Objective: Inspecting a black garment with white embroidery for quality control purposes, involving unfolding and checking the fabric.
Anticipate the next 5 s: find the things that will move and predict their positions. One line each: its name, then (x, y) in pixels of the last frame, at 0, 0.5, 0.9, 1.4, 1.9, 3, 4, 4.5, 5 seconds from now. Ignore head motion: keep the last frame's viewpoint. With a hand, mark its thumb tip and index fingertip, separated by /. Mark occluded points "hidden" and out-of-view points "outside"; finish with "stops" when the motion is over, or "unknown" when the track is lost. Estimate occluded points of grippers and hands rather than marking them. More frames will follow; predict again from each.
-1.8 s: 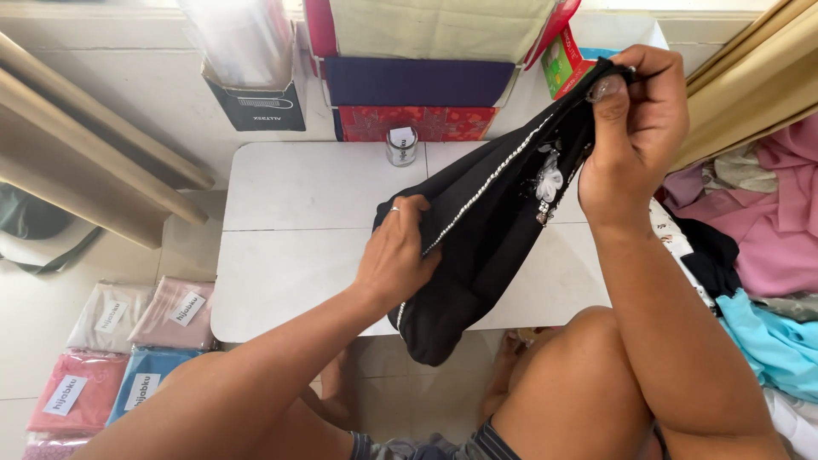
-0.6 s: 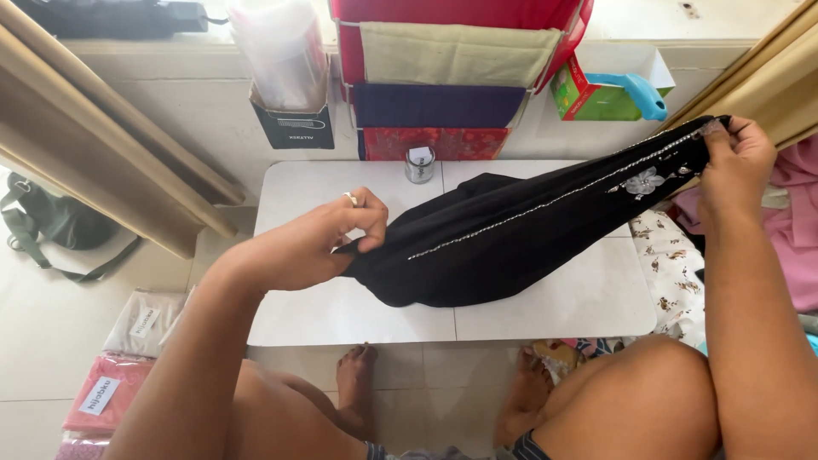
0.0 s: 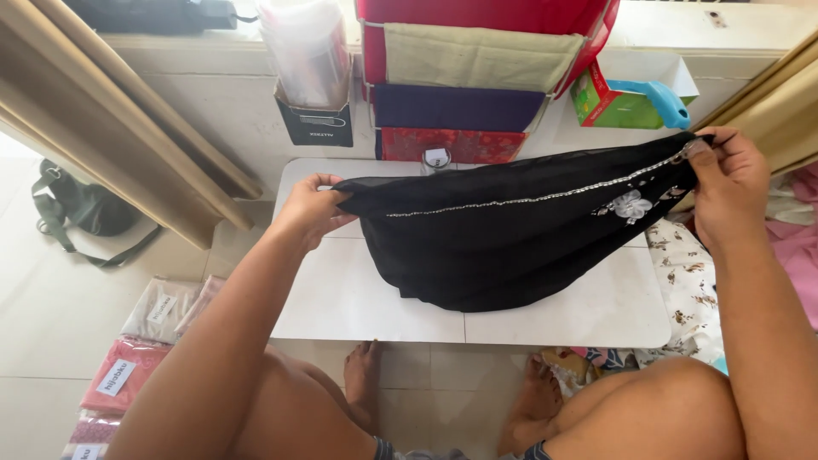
black garment with white embroidery: (498, 230) (503, 235) (509, 239) (506, 246) (512, 247) (478, 224) (471, 230) (481, 238) (480, 234)
left hand: (349, 188)/(343, 187) (374, 195)/(370, 185) (374, 211)/(377, 202) (378, 250)/(373, 249) (411, 230)/(387, 237) (286, 184)/(290, 191) (291, 185)/(285, 183) (312, 179)/(314, 165) (300, 198)/(309, 183)
right hand: (694, 145)/(699, 139) (677, 151)/(680, 146) (680, 152)/(684, 148) (661, 166)/(661, 161) (672, 179)/(673, 178) (690, 159)/(695, 152) (671, 178)/(680, 167) (679, 185)/(686, 175) (683, 173)/(693, 166)

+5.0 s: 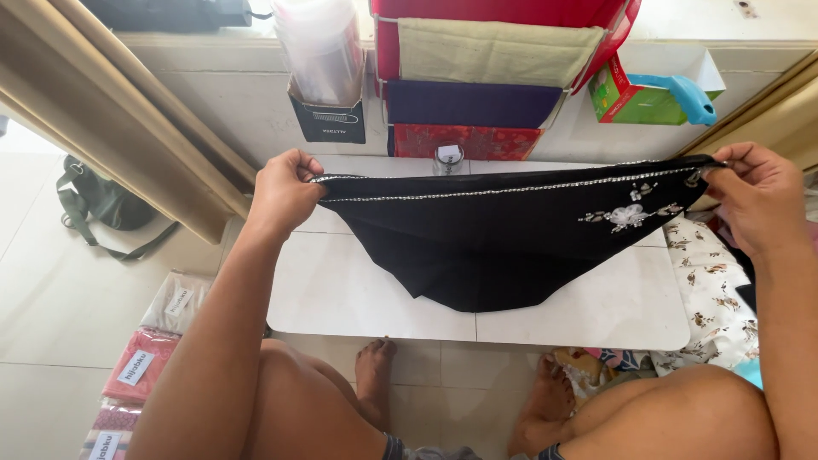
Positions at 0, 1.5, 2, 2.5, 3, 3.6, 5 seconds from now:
black garment with white embroidery: (492, 230) (471, 238) (454, 244) (456, 261) (471, 255) (459, 291) (459, 270)
left hand: (312, 192)/(321, 178) (256, 193)/(267, 183) (218, 187)/(216, 168) (248, 119)/(230, 93) (228, 182)/(215, 147) (262, 146)/(240, 124) (264, 309)/(269, 294)
right hand: (705, 168)/(716, 161) (782, 149)/(801, 137) (798, 208)/(816, 190) (762, 148)/(786, 136) (784, 198)/(800, 181) (773, 195)/(784, 181) (688, 326)/(666, 325)

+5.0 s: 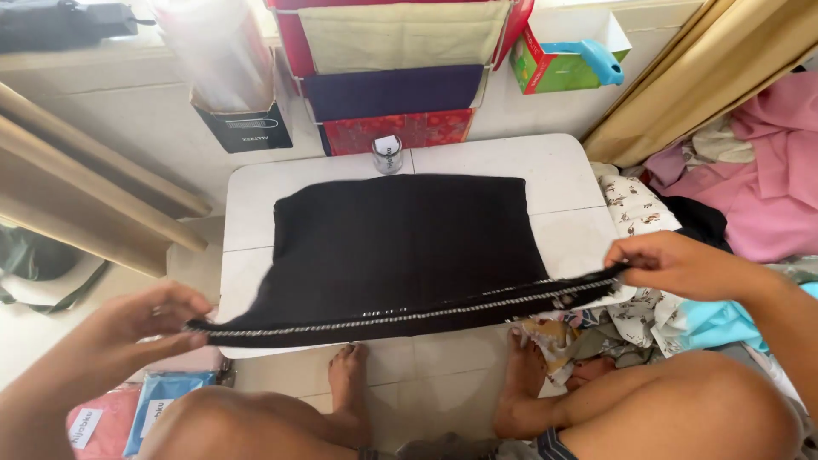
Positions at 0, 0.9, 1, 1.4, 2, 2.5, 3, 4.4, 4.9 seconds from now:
black garment with white embroidery: (406, 262) (411, 276) (413, 302) (412, 297) (413, 296) (412, 263) (411, 257) (415, 267) (415, 267)
left hand: (201, 340)/(206, 322) (269, 375)/(276, 371) (262, 397)/(279, 389) (285, 250)/(301, 221) (286, 250)/(291, 247) (276, 197)/(277, 193) (278, 196)/(277, 172) (321, 249)/(300, 212) (344, 244)/(326, 201)
right hand: (625, 277)/(607, 281) (575, 309)/(564, 314) (584, 343)/(557, 342) (504, 237)/(496, 196) (514, 233)/(511, 231) (507, 177)/(508, 173) (498, 162)/(492, 134) (480, 226)/(486, 182) (467, 226)/(469, 178)

